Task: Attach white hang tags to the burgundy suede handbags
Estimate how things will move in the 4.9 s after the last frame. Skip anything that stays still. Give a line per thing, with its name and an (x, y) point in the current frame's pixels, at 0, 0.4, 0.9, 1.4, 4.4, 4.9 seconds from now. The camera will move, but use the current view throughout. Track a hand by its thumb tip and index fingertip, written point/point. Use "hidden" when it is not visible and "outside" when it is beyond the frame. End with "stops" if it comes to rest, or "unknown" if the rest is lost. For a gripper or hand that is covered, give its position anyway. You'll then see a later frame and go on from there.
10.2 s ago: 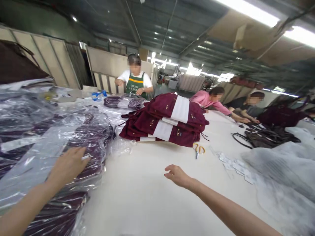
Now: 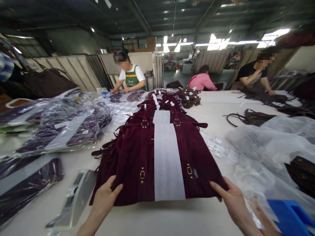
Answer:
burgundy suede handbag: (165, 157) (163, 154) (164, 140) stops
bunch of white hang tags: (217, 147) (217, 147) (217, 147) (217, 147) (216, 164) (228, 178)
left hand: (119, 181)/(117, 175) (160, 158)/(158, 143) (167, 153)/(166, 140) (165, 152)/(165, 141) unknown
right hand: (213, 180)/(215, 180) (203, 177)/(208, 165) (222, 153)/(221, 150) (215, 146)/(213, 142) (208, 168)/(204, 164) (213, 145)/(218, 144)

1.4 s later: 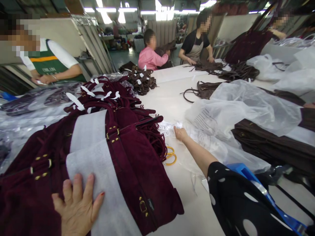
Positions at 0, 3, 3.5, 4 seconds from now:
bunch of white hang tags: (168, 131) (180, 159) (192, 179) (192, 179)
small bunch of white hang tags: hidden (181, 137) (178, 140) (171, 164)
right hand: (177, 133)/(175, 128) (175, 162)/(170, 158) (175, 134)/(180, 129) (171, 161)/(174, 154)

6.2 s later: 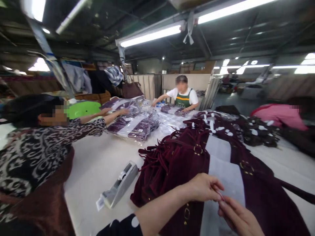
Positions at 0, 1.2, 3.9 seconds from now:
white hang tag: (225, 224) (216, 182) (221, 206)
left hand: (226, 206)/(225, 195) (186, 115)/(185, 121) (202, 146)/(202, 146)
right hand: (219, 203)/(215, 205) (207, 157)/(209, 167) (209, 160)/(207, 167)

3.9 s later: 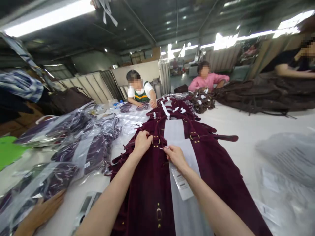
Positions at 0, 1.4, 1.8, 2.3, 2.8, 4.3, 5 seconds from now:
white hang tag: (183, 186) (168, 153) (178, 181) (189, 233) outside (178, 174) (159, 140)
small clear plastic sleeve: hidden (147, 106) (147, 128) hidden hidden outside outside
left hand: (156, 136)/(157, 135) (148, 110)/(146, 108) (149, 134)/(150, 131) unknown
right hand: (165, 147)/(166, 154) (165, 151)/(163, 154) (165, 151)/(163, 155) (186, 232)/(180, 226) outside (161, 142)/(160, 144) (157, 139)/(158, 141)

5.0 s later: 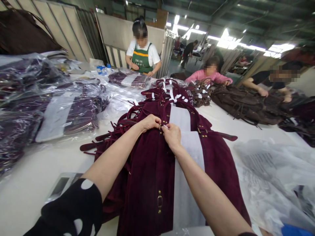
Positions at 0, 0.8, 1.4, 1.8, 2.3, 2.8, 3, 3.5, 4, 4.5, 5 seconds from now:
white hang tag: (166, 128) (163, 150) (162, 150) (160, 150) (160, 150) (160, 147) (160, 147) (159, 146) (158, 144) (153, 142) (152, 143)
left hand: (162, 129)/(162, 127) (144, 126)/(146, 126) (152, 126)/(153, 123) (153, 125)/(153, 124) (153, 123)/(153, 123) (150, 122)/(150, 121) (150, 123)/(150, 121) (154, 123)/(151, 123) (154, 127)/(150, 126) (152, 133)/(148, 132) (154, 138)/(152, 138)
right hand: (163, 126)/(163, 128) (154, 126)/(151, 125) (155, 124)/(152, 125) (155, 125)/(152, 125) (157, 125)/(153, 123) (155, 125)/(153, 125) (155, 125)/(154, 125) (159, 125)/(159, 123) (158, 145)/(164, 141) (151, 143)/(157, 143) (152, 140)/(157, 144)

